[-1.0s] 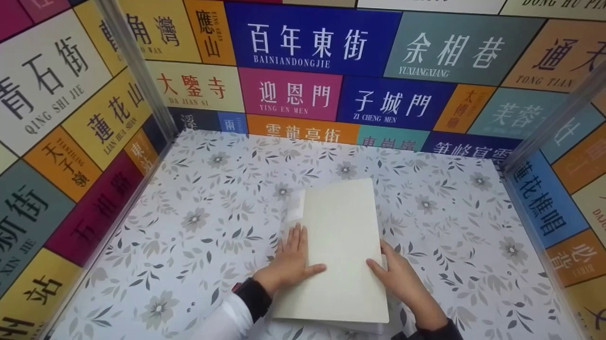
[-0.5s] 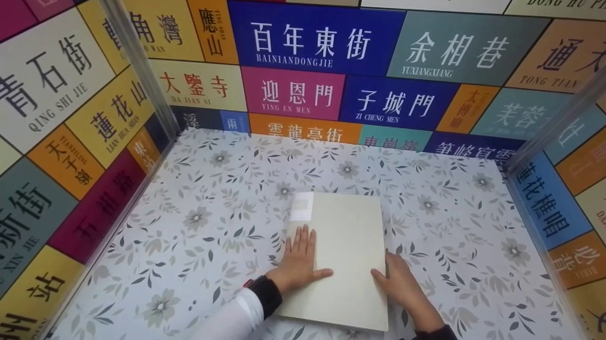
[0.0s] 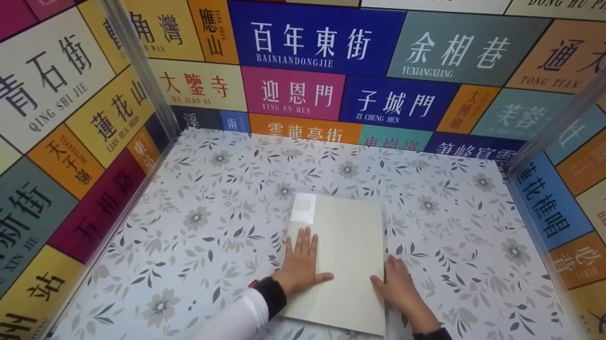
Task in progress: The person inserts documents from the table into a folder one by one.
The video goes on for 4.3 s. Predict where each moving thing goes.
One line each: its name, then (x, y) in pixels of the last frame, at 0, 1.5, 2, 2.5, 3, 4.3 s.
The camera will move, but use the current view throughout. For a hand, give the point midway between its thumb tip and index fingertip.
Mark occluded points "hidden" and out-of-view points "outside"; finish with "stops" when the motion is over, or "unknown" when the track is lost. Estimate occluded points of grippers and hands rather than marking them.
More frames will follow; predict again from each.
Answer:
cream plastic folder: (336, 260) (335, 257) (334, 258) (333, 253) (332, 236) (331, 196)
left hand: (331, 250) (331, 266) (323, 288) (324, 284) (325, 269) (328, 225)
right hand: (385, 264) (340, 305) (340, 303) (341, 297) (343, 276) (340, 230)

